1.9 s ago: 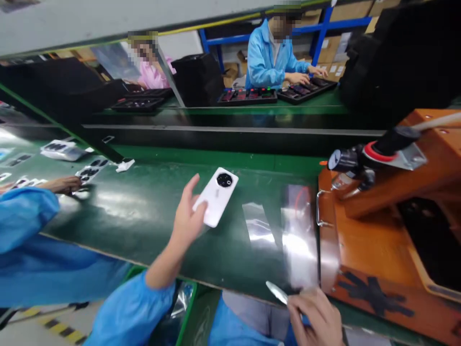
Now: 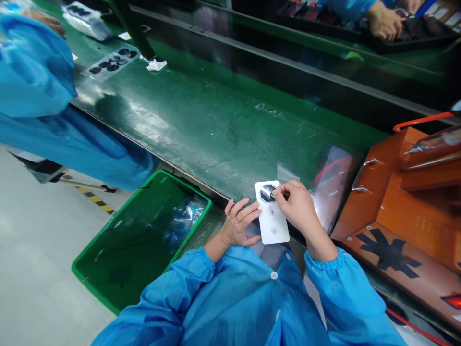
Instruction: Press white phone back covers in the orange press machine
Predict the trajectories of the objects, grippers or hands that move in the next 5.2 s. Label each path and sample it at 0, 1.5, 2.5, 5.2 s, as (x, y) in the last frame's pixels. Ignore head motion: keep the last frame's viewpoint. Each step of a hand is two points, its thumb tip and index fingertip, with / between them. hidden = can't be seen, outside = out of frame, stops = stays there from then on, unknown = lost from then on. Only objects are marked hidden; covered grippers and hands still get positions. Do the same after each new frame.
white phone back cover: (272, 211) (262, 229) outside (423, 237)
left hand: (260, 238)/(260, 211) (239, 203)/(244, 185) (273, 189)/(269, 186) unknown
right hand: (277, 192)/(276, 196) (288, 265)/(276, 252) outside outside

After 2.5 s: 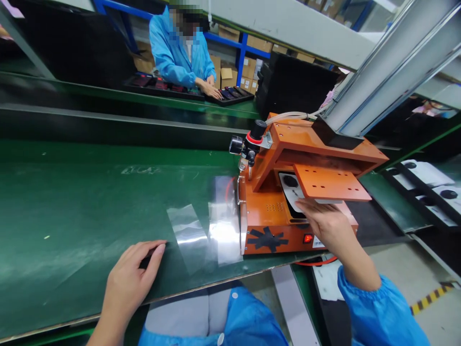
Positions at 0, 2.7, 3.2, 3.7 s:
white phone back cover: (294, 194) (287, 204) stops
white phone back cover: hidden (393, 288) (328, 282) (341, 286)
right hand: (309, 212)/(296, 203) (397, 302)/(391, 300) (325, 287)/(326, 285) (350, 246)/(358, 236)

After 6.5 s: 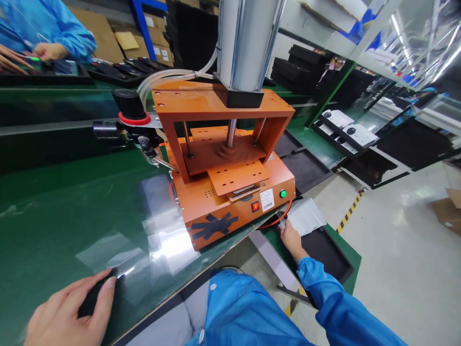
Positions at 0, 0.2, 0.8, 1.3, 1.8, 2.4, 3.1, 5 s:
left hand: (115, 282)/(110, 274) (114, 283)/(111, 274) (116, 283)/(110, 275) (115, 281)/(110, 273) (112, 283)/(110, 274) (114, 282)/(111, 274) (114, 282)/(111, 274) (50, 306)/(61, 293)
right hand: (283, 228)/(286, 221) (283, 228)/(287, 221) (287, 224)/(293, 220) (289, 225)/(293, 216) (288, 226)/(294, 216) (281, 218)/(283, 207) (280, 217)/(279, 211) (241, 281)/(247, 280)

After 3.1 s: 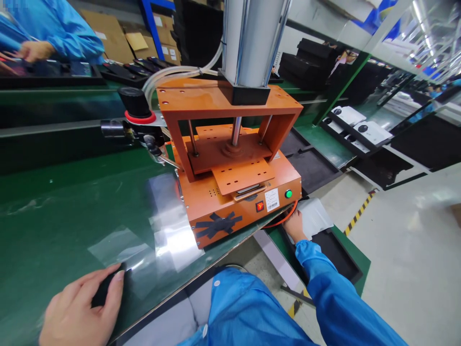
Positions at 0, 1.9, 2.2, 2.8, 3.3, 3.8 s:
left hand: (120, 277)/(117, 269) (61, 297)/(71, 286) (47, 321)/(54, 309) (125, 257)/(117, 244) (115, 261)/(110, 250) (112, 262)/(117, 257)
right hand: (284, 217)/(283, 210) (243, 280)/(250, 279) (150, 290)/(160, 290) (149, 276)/(148, 279) (112, 254)/(102, 254) (115, 260)/(111, 261)

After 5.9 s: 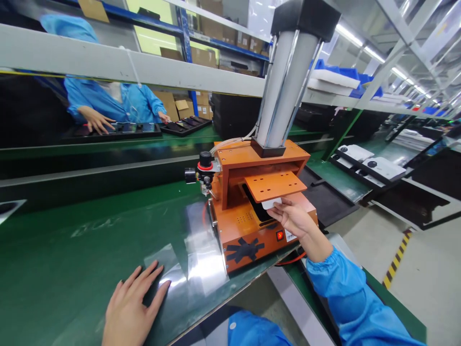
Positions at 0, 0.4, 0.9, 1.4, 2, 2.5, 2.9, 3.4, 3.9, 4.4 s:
white phone back cover: (271, 202) (278, 202) (295, 227) (322, 266) (313, 267) hidden hidden hidden hidden hidden
small clear protective film: hidden hidden hidden hidden hidden hidden hidden hidden (169, 274) (194, 306)
left hand: (165, 286)/(162, 271) (166, 284)/(163, 270) (164, 286)/(161, 272) (165, 282)/(162, 269) (166, 281)/(162, 269) (166, 279)/(161, 267) (157, 279)/(158, 270) (154, 277)/(156, 273) (175, 281)/(165, 259) (152, 247)/(146, 230)
right hand: (276, 206)/(284, 202) (278, 192)/(278, 192) (312, 233)/(306, 237) (331, 271)/(329, 272) (320, 268)/(321, 270) (252, 341)/(258, 343) (156, 274)/(151, 276) (157, 271)/(157, 274) (176, 273)/(174, 276) (211, 296)/(207, 304)

